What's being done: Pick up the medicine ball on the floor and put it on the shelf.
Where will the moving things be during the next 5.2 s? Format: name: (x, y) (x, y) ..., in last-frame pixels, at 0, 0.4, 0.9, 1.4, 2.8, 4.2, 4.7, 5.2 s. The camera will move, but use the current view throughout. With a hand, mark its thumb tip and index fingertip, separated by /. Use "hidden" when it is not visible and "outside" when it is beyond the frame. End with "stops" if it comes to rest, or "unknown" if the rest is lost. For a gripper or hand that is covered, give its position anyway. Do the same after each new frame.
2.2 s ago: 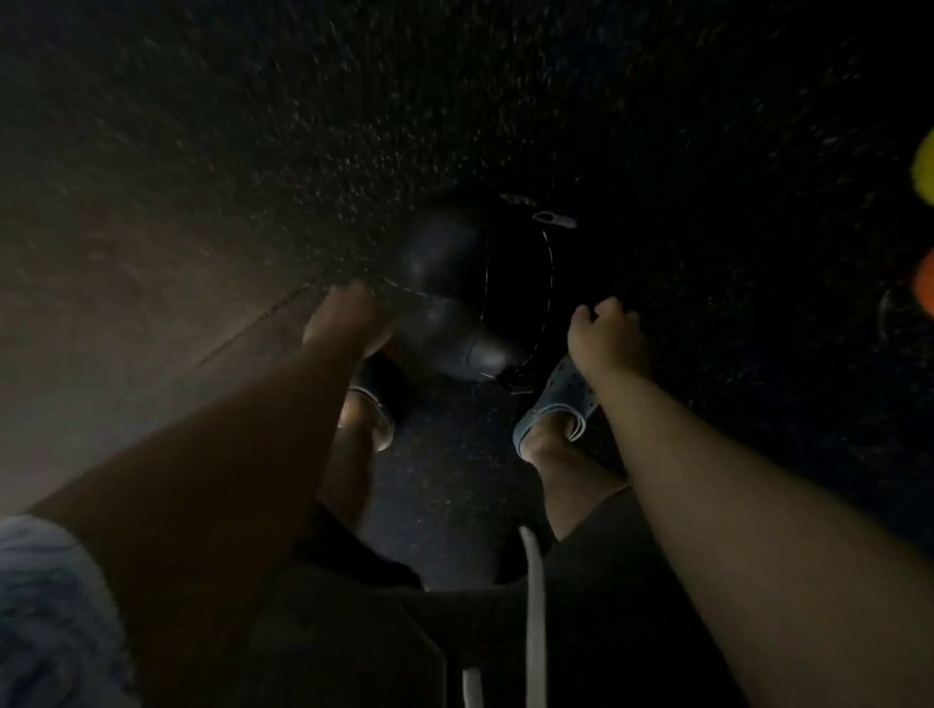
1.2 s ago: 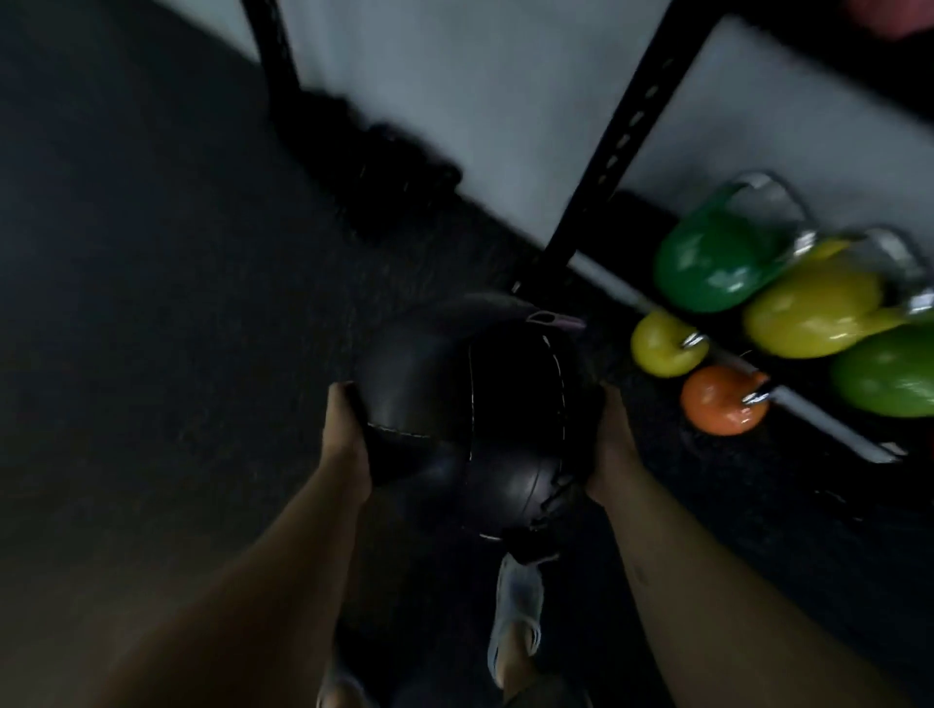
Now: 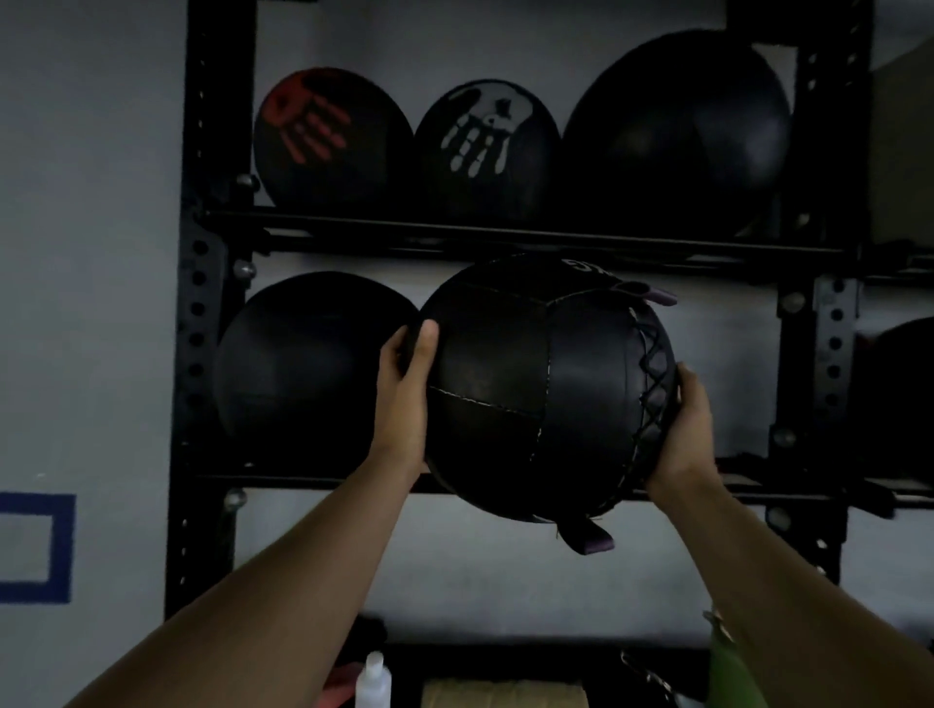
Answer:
black laced 2 kg medicine ball: (547, 388) (541, 386) (540, 395) (528, 392) stops
large black leather medicine ball: (679, 139) (679, 139) (679, 139) (679, 139) (678, 140) (843, 283) (803, 365) (752, 397)
left hand: (438, 323)/(418, 319) (496, 336)/(472, 317) (524, 357)/(498, 330) (559, 312)/(538, 294) (664, 75)/(644, 92) (803, 259)/(717, 259) (776, 334)/(685, 331) (732, 347)/(700, 325)
right hand: (669, 369)/(624, 374) (621, 355)/(615, 348) (589, 353)/(594, 335) (626, 311)/(634, 289) (795, 110)/(737, 125) outside outside/(925, 337) (873, 349)/(853, 335)

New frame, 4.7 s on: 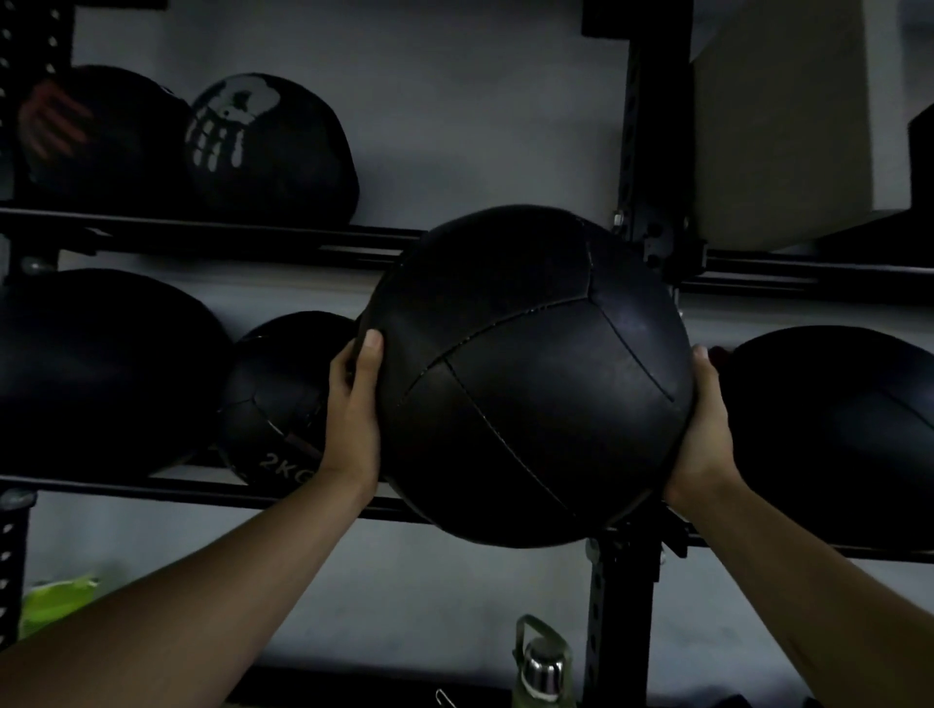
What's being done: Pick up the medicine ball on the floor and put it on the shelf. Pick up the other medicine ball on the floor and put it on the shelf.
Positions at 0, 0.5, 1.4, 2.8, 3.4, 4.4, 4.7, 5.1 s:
large black leather medicine ball: (525, 375) (526, 412) (514, 401) hidden hidden hidden hidden outside
left hand: (377, 334)/(375, 333) (440, 352)/(428, 328) (440, 342)/(432, 333) unknown
right hand: (691, 343)/(631, 346) (637, 360)/(624, 345) (591, 353)/(593, 332) unknown

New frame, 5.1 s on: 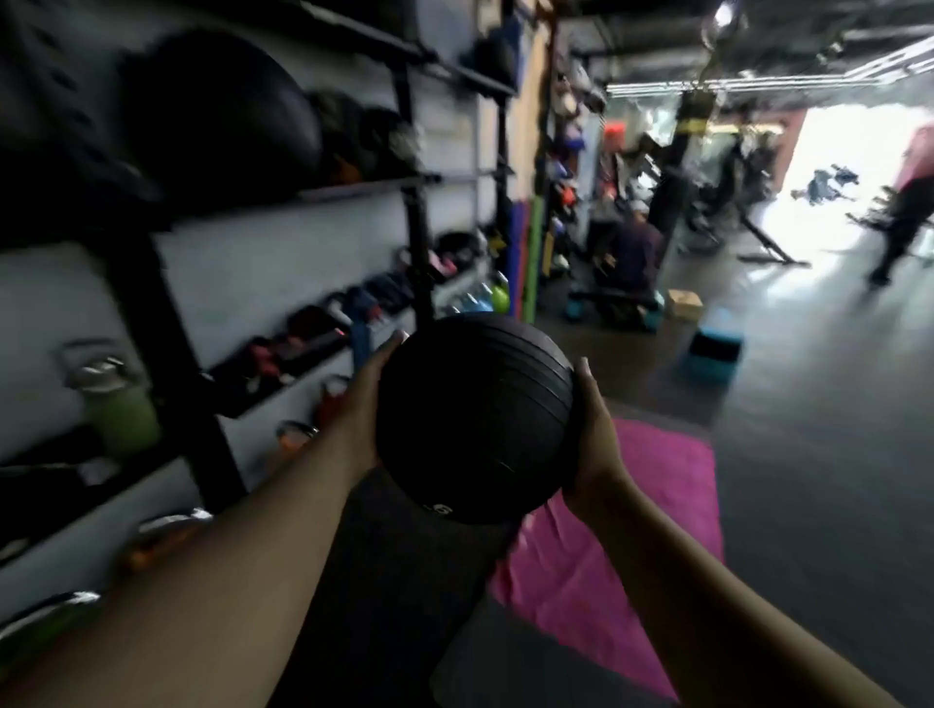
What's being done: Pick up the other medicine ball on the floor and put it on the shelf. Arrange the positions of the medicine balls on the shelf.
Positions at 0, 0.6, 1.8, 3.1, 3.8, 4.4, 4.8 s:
large black leather medicine ball: (219, 124) (219, 124) (219, 124) (219, 124) outside outside outside
black rubber 6 kg medicine ball: (477, 418) outside outside outside outside stops
right hand: (572, 363)/(539, 377) outside outside outside outside outside/(1, 32) outside

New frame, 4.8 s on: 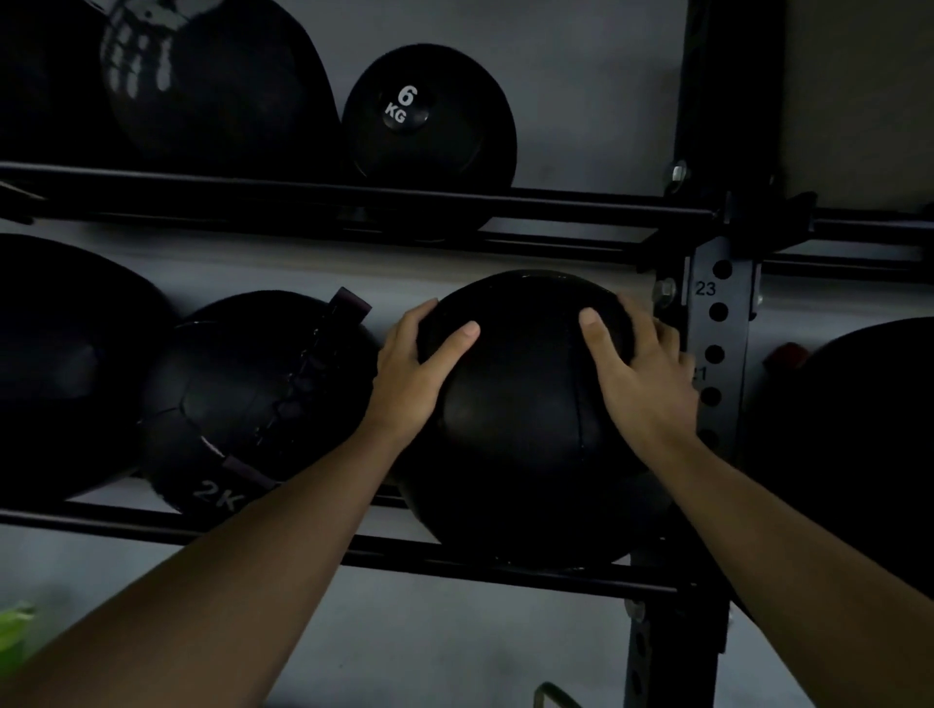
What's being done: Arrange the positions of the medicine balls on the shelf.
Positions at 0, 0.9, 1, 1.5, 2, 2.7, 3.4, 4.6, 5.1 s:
black laced 2 kg medicine ball: (260, 406) (260, 406) (236, 416) (253, 406) (241, 405) (258, 408) (257, 409) (265, 410) (266, 412)
left hand: (475, 322)/(441, 297) (339, 320)/(340, 297) (248, 318)/(247, 292) (196, 357)/(182, 327) (183, 336)/(188, 320) (207, 354)/(197, 302) (177, 353)/(179, 318) (213, 326)/(230, 294) (135, 326)/(160, 291)
right hand: (591, 314)/(624, 293) (393, 316)/(416, 295) (305, 337)/(338, 306) (211, 356)/(296, 309) (170, 376)/(254, 332) (264, 330)/(306, 305) (268, 308)/(303, 293) (262, 328)/(300, 300) (243, 318)/(288, 305)

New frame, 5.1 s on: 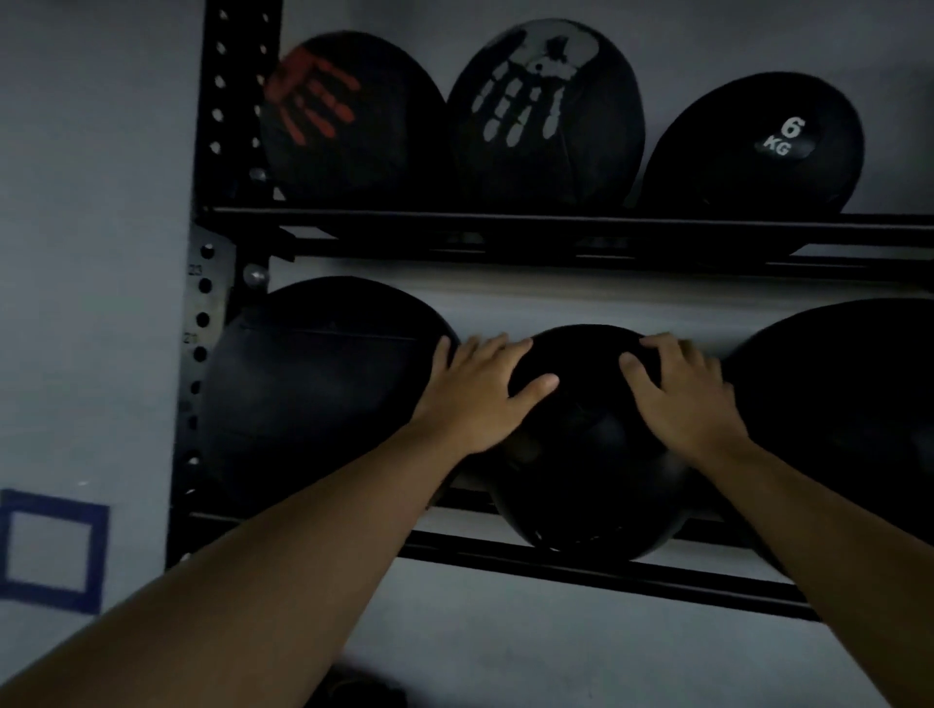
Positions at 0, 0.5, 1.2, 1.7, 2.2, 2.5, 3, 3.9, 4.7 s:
black rubber 6 kg medicine ball: (756, 161) (756, 161) (756, 161) (756, 161) (756, 161) (756, 161) (756, 166) (730, 157) (739, 160)
left hand: (538, 366)/(516, 328) (264, 298)/(229, 291) (266, 308)/(256, 303) (284, 298)/(279, 286) (544, 217)/(545, 209) (695, 128)/(680, 124) (793, 62)/(745, 50) (752, 86)/(714, 78) (765, 90)/(723, 76)
right hand: (620, 355)/(631, 339) (331, 296)/(377, 275) (336, 296)/(393, 290) (353, 302)/(400, 290) (639, 231)/(642, 255) (822, 160)/(817, 189) (891, 91)/(888, 116) (808, 66)/(775, 101) (816, 67)/(801, 84)

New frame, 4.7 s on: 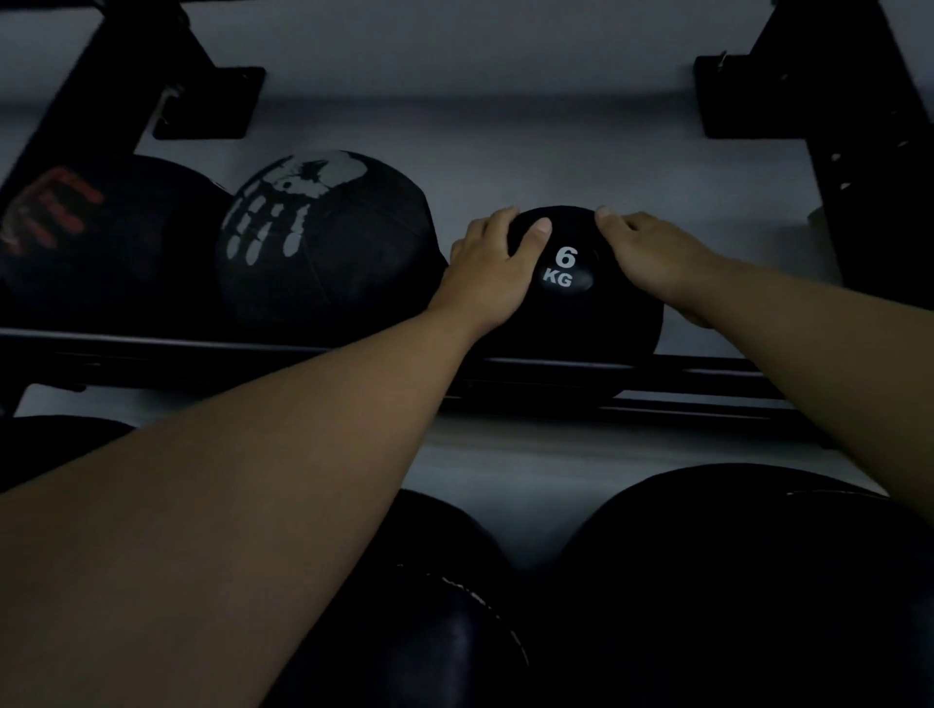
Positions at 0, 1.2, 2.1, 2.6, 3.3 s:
black rubber 6 kg medicine ball: (569, 295) (599, 240) stops
left hand: (544, 220)/(519, 210) (272, 178)/(280, 161) (55, 121)/(83, 116) (26, 160)/(68, 157) (52, 182)/(69, 161)
right hand: (600, 202)/(610, 223) (309, 181)/(329, 153) (158, 152)/(196, 136) (60, 172)/(126, 148) (84, 176)/(130, 153)

